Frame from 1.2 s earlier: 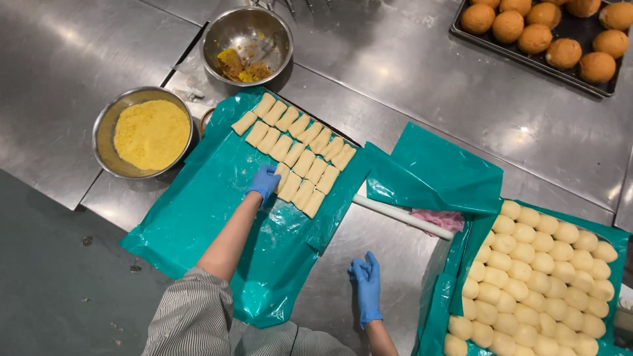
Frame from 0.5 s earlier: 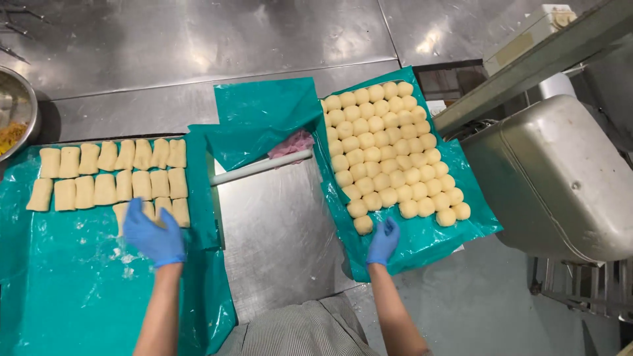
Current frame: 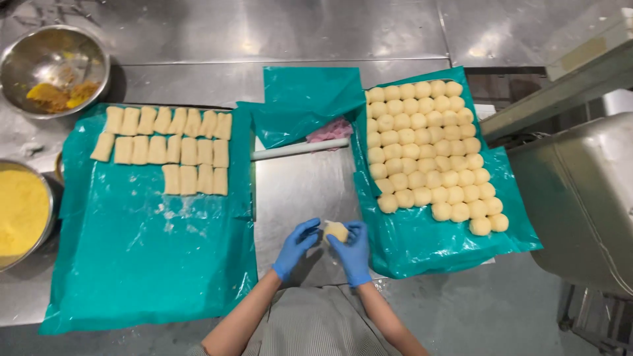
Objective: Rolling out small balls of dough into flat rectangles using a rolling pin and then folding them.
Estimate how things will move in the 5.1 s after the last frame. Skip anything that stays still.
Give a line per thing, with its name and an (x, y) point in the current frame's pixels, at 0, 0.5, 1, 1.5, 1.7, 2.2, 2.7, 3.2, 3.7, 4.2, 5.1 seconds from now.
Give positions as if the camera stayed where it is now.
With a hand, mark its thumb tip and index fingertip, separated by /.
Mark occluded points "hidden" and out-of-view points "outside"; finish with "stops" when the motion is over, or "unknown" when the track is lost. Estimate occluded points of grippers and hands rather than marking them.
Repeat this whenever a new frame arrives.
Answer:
small piece of pale dough: (336, 232) (304, 223) (303, 220) (303, 218) (303, 218) (303, 218) (303, 218) (303, 218) (303, 218) (303, 218) (304, 224)
white rolling pin: (300, 149) (300, 149) (297, 152) (295, 189) (288, 219) (292, 194) (287, 171) (298, 204) (297, 224) (299, 256) (296, 143)
left hand: (312, 237)/(313, 223) (294, 218)/(290, 211) (315, 221)/(311, 202) (289, 210)/(291, 190) (283, 229)/(284, 211) (284, 193)/(270, 170) (279, 155)/(271, 142) (284, 175)/(279, 160) (289, 224)/(275, 201) (287, 266)/(286, 249) (299, 190)/(297, 176)
right hand: (333, 235)/(347, 227) (313, 227)/(315, 210) (318, 160)/(317, 147) (319, 206)/(320, 193) (315, 230)/(313, 217) (311, 194)/(320, 169) (306, 186)/(304, 173) (317, 183)/(317, 179) (312, 229)/(323, 207) (321, 265)/(322, 251) (304, 185)/(301, 171)

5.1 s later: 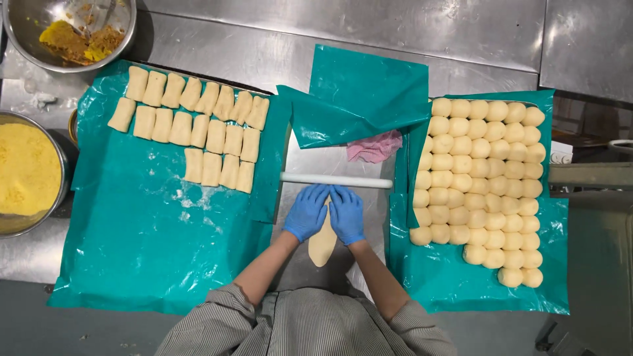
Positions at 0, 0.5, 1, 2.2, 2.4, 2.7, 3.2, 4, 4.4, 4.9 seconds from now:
small piece of pale dough: (322, 235) (322, 244) (321, 247) (325, 230) (325, 224) (328, 222) (325, 231) (316, 234) (314, 220) (250, 182)
left hand: (325, 207)/(325, 191) (326, 226)/(325, 202) (320, 250)/(321, 229) (322, 254)/(313, 217) (322, 241)/(310, 202) (324, 234)/(317, 198) (320, 245)/(318, 220) (313, 241)/(318, 234) (305, 241)/(306, 226) (238, 195)/(235, 183)
right hand: (331, 201)/(331, 186) (327, 225)/(331, 204) (329, 250)/(331, 230) (325, 250)/(344, 227) (328, 238)/(346, 216) (330, 231)/(346, 208) (328, 242)/(334, 226) (322, 265)/(322, 252) (313, 245)/(316, 232) (310, 230)/(310, 212)

